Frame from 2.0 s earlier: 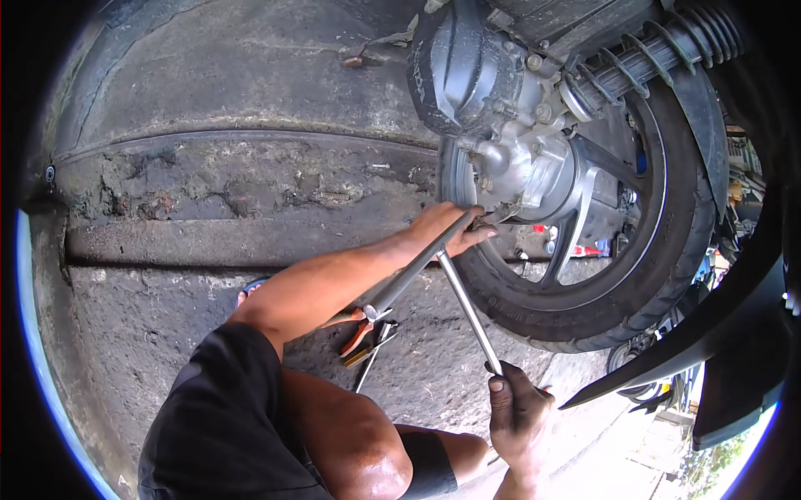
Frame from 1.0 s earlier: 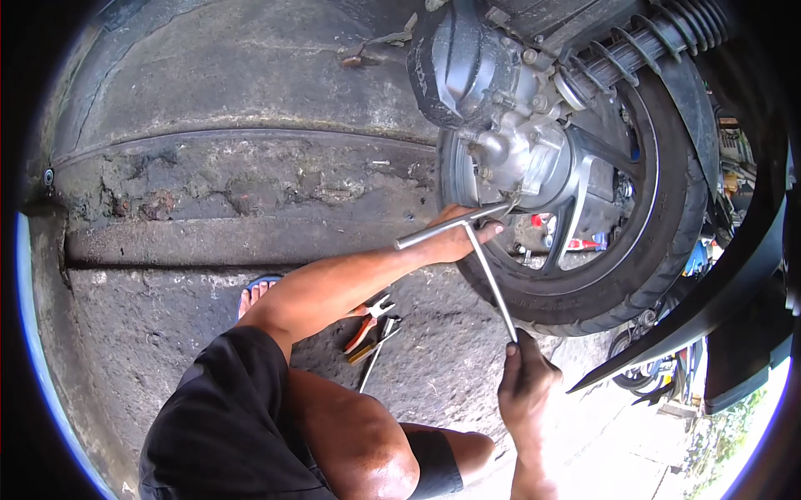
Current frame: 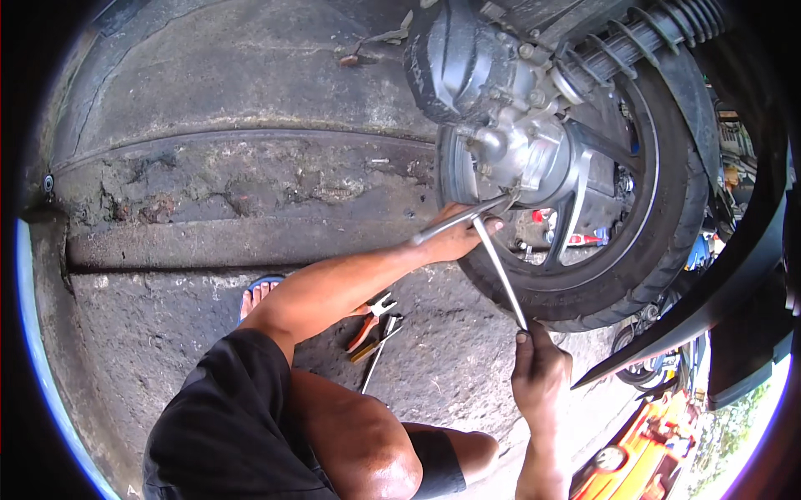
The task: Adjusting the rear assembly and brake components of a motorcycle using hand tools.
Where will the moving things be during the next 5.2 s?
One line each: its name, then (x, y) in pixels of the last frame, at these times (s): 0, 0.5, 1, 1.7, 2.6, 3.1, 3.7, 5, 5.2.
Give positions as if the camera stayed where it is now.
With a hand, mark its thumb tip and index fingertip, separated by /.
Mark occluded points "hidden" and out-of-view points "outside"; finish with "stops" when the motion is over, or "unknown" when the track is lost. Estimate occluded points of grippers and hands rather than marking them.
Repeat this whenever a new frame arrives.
steel T-handle socket wrench: (496, 264) (463, 285) (484, 359) (446, 347) (455, 356) stops
dark metal brake arm lever: (502, 206) (494, 210) (484, 204) (465, 176) (453, 174) (456, 193) (457, 192) (504, 205) (503, 205)
left hand: (503, 224)/(491, 213) (495, 223)/(483, 212) (489, 218)/(479, 205) (468, 201)/(445, 190) (459, 162)/(452, 172) (465, 167)/(462, 174) (466, 167)/(462, 176) (496, 193)/(489, 198) (494, 191)/(486, 197)
right hand: (517, 343)/(517, 330) (507, 356)/(504, 343) (503, 395)/(500, 393) (430, 375)/(437, 370) (434, 279)/(455, 258) (452, 199)/(465, 198) (451, 196)/(462, 197) (502, 210)/(507, 217) (502, 210)/(505, 216)

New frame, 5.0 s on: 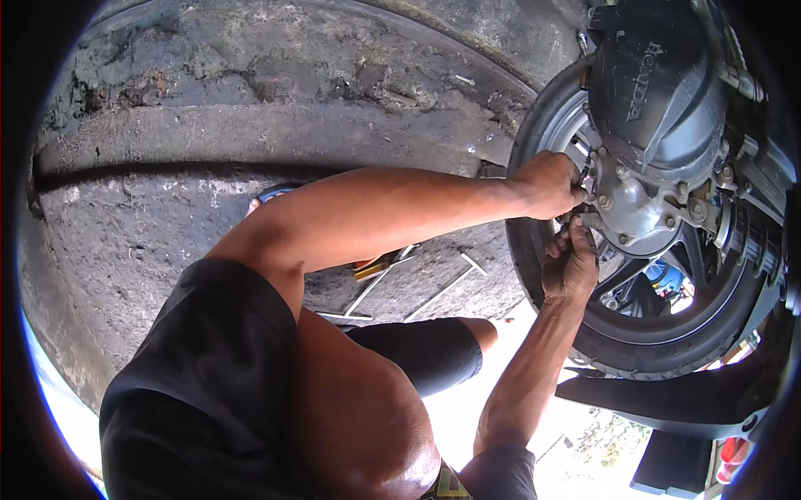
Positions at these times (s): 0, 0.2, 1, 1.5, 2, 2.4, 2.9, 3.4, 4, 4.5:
dark metal brake arm lever: (581, 207) (580, 207) (568, 198) (548, 192) (549, 180) (567, 197) stops
left hand: (581, 193)/(568, 186) (581, 192)/(566, 184) (565, 178)/(556, 167) (554, 162)/(536, 153) (561, 169)/(547, 164) (566, 177)/(556, 170) (574, 187)/(562, 184) (574, 189)/(562, 183) (577, 188)/(563, 183) (573, 184)/(558, 178)
right hand: (578, 213)/(577, 221) (577, 212)/(575, 217) (577, 206)/(576, 211) (569, 191)/(568, 188) (574, 185)/(571, 184) (572, 221)/(564, 216) (570, 207)/(571, 218) (572, 206)/(572, 210) stops

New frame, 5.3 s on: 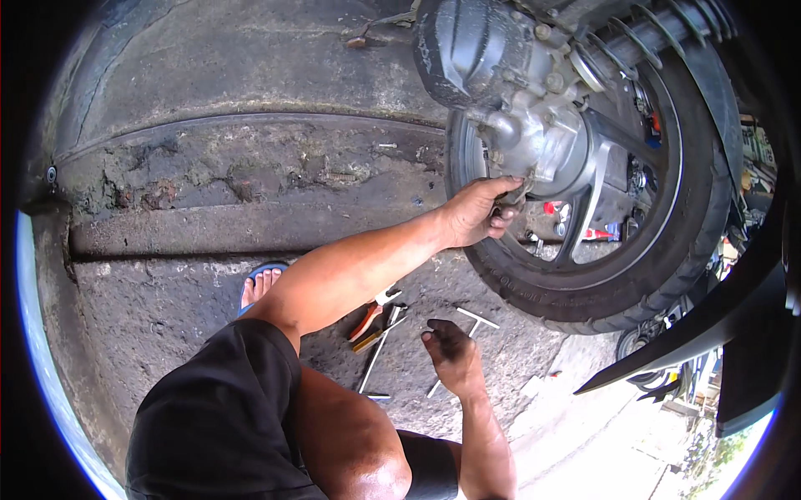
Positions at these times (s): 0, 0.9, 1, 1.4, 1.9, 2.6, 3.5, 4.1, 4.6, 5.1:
small silver bolt: (387, 145) (387, 145) (387, 145) (418, 177) (476, 240) (478, 212) hidden hidden hidden hidden
dark metal brake arm lever: (514, 195) (510, 188) (513, 194) (505, 196) (505, 196) (508, 196) (508, 196) (507, 200) (544, 197) (523, 184)
left hand: (518, 175)/(521, 197) (515, 170)/(516, 194) (512, 182)/(514, 214) (392, 144)/(392, 135) (469, 239)/(472, 227) (483, 211)/(478, 187) (494, 166)/(493, 180) (503, 191)/(492, 195) (560, 216)/(561, 191) (516, 189)/(529, 170)
right hand: (428, 331)/(435, 319) (430, 341)/(436, 330) (436, 340)/(443, 330) (434, 341)/(438, 332) (477, 264)/(474, 258) (544, 205)/(533, 206) (538, 190)/(533, 198) (534, 188)/(527, 196) (468, 359)/(476, 356) (432, 359)/(434, 365)

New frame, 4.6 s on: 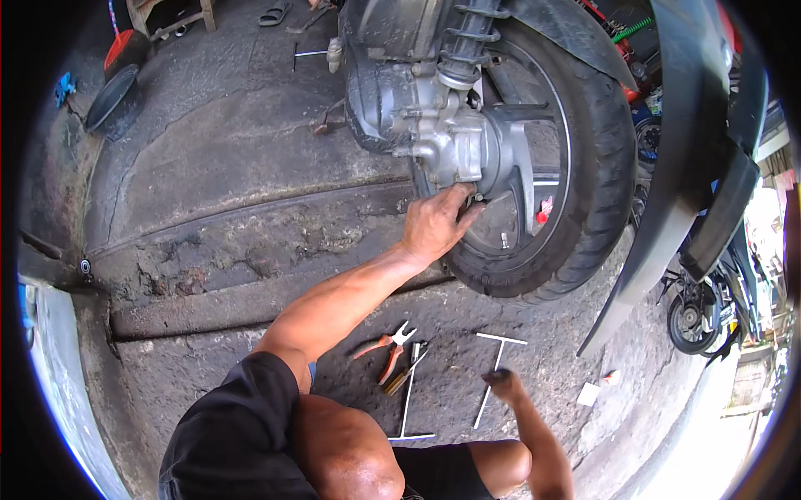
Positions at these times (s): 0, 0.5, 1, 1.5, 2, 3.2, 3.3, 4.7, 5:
steel T-handle socket wrench: (494, 369) (467, 361) (452, 349) (459, 272) (460, 267) (476, 368) (478, 373) (520, 284) (521, 283)
dark metal brake arm lever: (473, 201) (453, 199) (432, 198) hidden hidden hidden hidden (432, 212) (432, 212)
left hand: (481, 207)/(470, 186) (437, 202)/(438, 182) (439, 205)/(434, 182) (439, 205)/(429, 186) (440, 205)/(429, 188) (428, 235)/(426, 252) (429, 243)/(422, 259) (477, 211)/(488, 235) (476, 211)/(490, 234)
right hand: (482, 375)/(490, 370) (454, 390)/(459, 395) (455, 363)/(455, 364) (443, 310)/(431, 319) (443, 306)/(432, 316) (487, 364)/(476, 358) (488, 371)/(481, 375) (550, 326)/(552, 308) (550, 319)/(550, 304)

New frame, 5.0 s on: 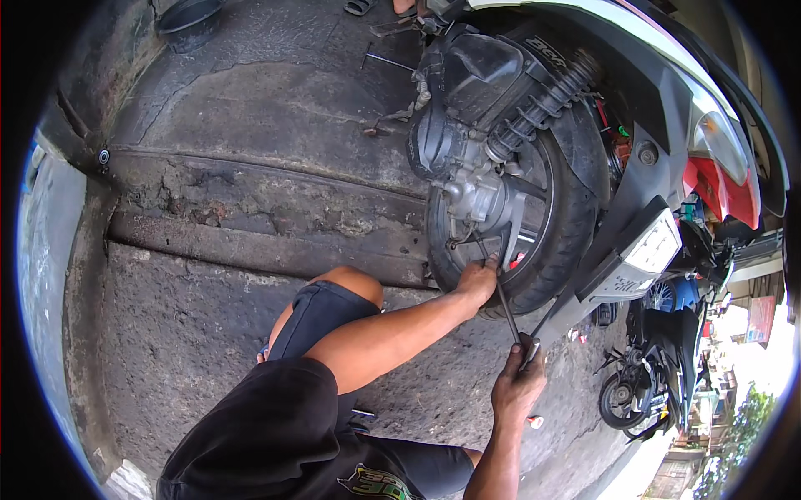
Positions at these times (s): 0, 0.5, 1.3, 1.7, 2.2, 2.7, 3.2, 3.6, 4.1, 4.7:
steel T-handle socket wrench: (508, 312) (506, 299) (518, 300) (515, 299) (517, 292) (517, 295) stops
left hand: (495, 250)/(497, 271) (524, 306)/(522, 324) (540, 304)/(537, 318) (538, 309)/(530, 321) (543, 305)/(536, 316) (540, 307)/(530, 316) (542, 307)/(530, 319) (538, 302)/(528, 312) (538, 299)/(531, 321) (537, 298)/(534, 318)
right hand: (520, 344)/(523, 334) (559, 344)/(524, 337) (518, 354)/(502, 376) (545, 353)/(550, 336) (568, 339)/(549, 353) (561, 333)/(544, 355) (551, 343)/(550, 359) (537, 358)/(562, 353) (553, 350)/(550, 360) (550, 348)/(555, 356)

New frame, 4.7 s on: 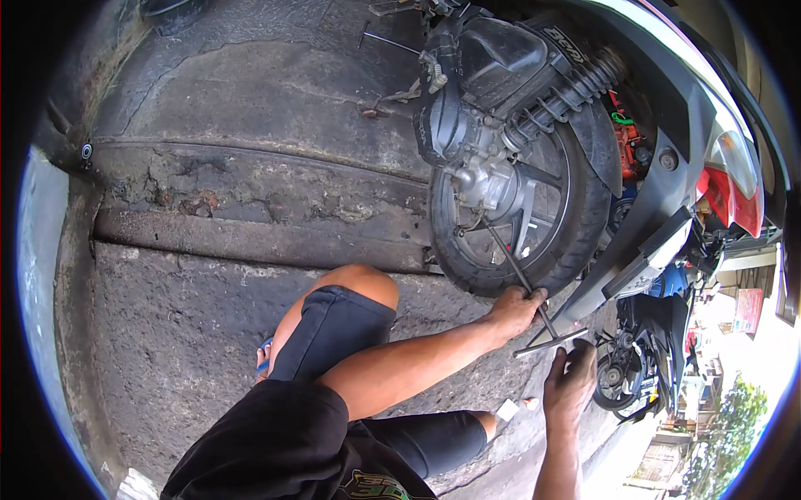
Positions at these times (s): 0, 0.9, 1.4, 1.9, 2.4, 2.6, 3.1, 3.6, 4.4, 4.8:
steel T-handle socket wrench: (528, 289) (524, 292) (522, 287) (524, 286) (528, 279) (523, 276) (541, 277) (524, 276) (518, 274) (513, 271)
left hand: (545, 286)/(541, 306) (539, 284)/(536, 306) (538, 281)/(537, 304) (538, 278)/(538, 301) (542, 270)/(543, 297) (537, 265)/(539, 296) (582, 342)/(565, 325) (615, 321)/(598, 316) (622, 330)/(604, 317) (613, 349)/(602, 324)
right hand: (562, 337)/(565, 344) (564, 328)/(541, 349) (568, 330)/(545, 350) (571, 319)/(548, 344) (541, 309)/(562, 320) (544, 310)/(568, 318) (545, 302)/(563, 310) (539, 316)/(547, 313) (543, 319)/(553, 314) (544, 320)/(544, 325)

